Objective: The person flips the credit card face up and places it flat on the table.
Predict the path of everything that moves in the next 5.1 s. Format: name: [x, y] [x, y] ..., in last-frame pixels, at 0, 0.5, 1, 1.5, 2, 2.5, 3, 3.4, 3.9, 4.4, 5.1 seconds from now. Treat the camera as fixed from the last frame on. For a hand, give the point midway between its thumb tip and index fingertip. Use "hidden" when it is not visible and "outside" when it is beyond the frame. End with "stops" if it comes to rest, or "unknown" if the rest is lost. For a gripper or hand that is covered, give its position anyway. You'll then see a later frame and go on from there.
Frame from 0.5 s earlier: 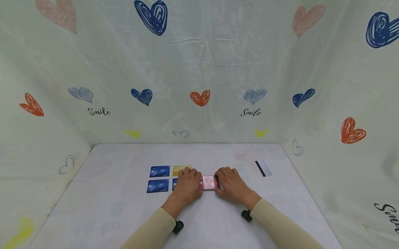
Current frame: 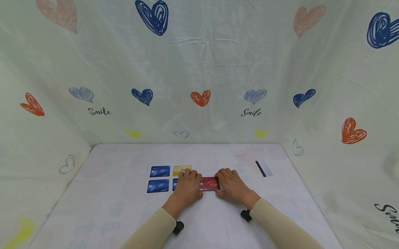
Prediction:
red VIP card: [209, 184] [209, 184] [208, 184] [208, 183] [205, 177] [204, 172] stops
white card with black magnetic stripe: [264, 169] [264, 169] [264, 169] [264, 169] [264, 169] [264, 169] [264, 169] [264, 169] [264, 169] [263, 167] [253, 173]
left hand: [199, 186] [200, 189] [206, 200] [208, 202] [206, 196] [205, 190] stops
right hand: [214, 186] [214, 187] [215, 194] [213, 197] [210, 190] [208, 185] [207, 182] [210, 181] [238, 176] [257, 176] [248, 184]

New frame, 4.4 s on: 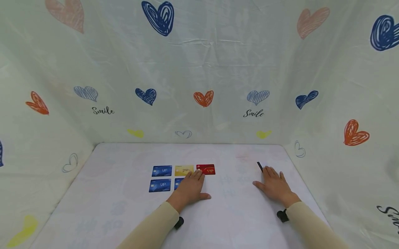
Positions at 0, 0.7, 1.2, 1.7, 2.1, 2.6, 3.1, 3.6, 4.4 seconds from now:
white card with black magnetic stripe: [265, 168] [255, 174] [239, 179] [227, 183] [221, 185] [215, 190] [206, 195] [206, 196] [211, 193]
right hand: [259, 177] [250, 185] [233, 192] [221, 197] [217, 198] [216, 198] [209, 206] [209, 197] [215, 195]

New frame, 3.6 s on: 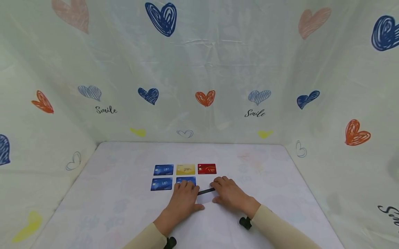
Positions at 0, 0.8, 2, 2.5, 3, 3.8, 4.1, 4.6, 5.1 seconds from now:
white card with black magnetic stripe: [207, 195] [212, 192] [211, 190] [211, 185] stops
left hand: [200, 202] [203, 195] [203, 191] [203, 186] [205, 185] [206, 184] [209, 185] [209, 186] [205, 185]
right hand: [210, 196] [216, 195] [216, 192] [215, 188] [213, 187] [209, 185] [208, 186] [210, 187] [212, 183]

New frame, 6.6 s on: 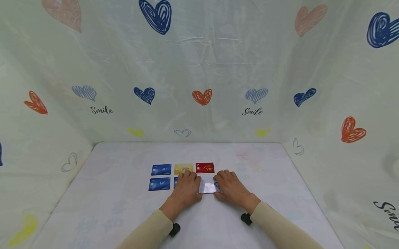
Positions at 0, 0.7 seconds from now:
left hand: [199, 189] [204, 200]

